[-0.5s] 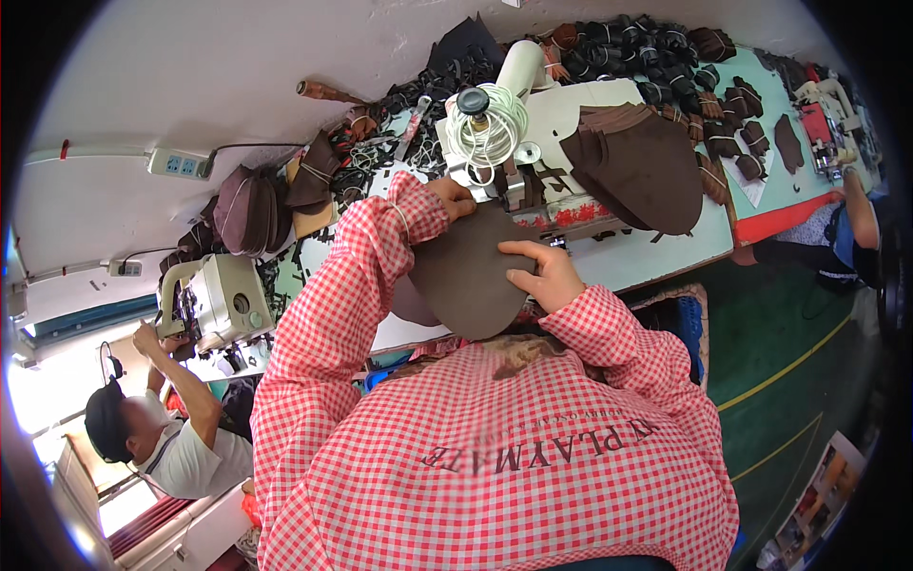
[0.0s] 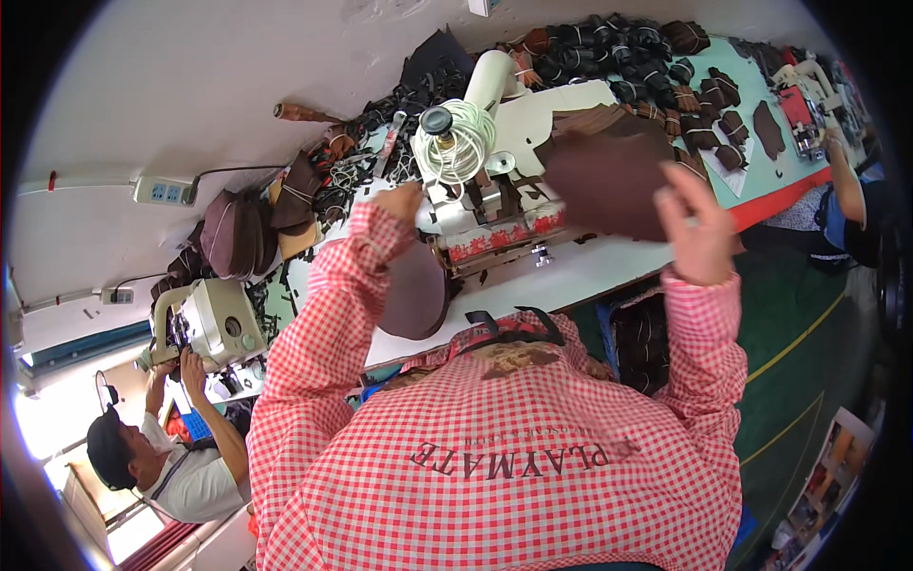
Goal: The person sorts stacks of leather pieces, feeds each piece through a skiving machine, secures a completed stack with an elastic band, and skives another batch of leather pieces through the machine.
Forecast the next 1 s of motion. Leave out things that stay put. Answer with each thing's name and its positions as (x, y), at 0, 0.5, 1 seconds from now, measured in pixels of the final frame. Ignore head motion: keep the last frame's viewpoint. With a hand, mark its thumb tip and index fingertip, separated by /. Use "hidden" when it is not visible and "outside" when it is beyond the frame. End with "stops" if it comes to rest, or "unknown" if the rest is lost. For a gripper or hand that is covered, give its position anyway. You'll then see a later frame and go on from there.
dark brown leather piece: (609, 180) (631, 174) (631, 174)
dark brown leather piece: (412, 290) (410, 283) (467, 272)
left hand: (420, 194)/(414, 197) (387, 266)/(381, 234) (457, 251)/(456, 254)
right hand: (669, 194)/(670, 168) (572, 239)/(571, 223) (518, 301)/(503, 282)

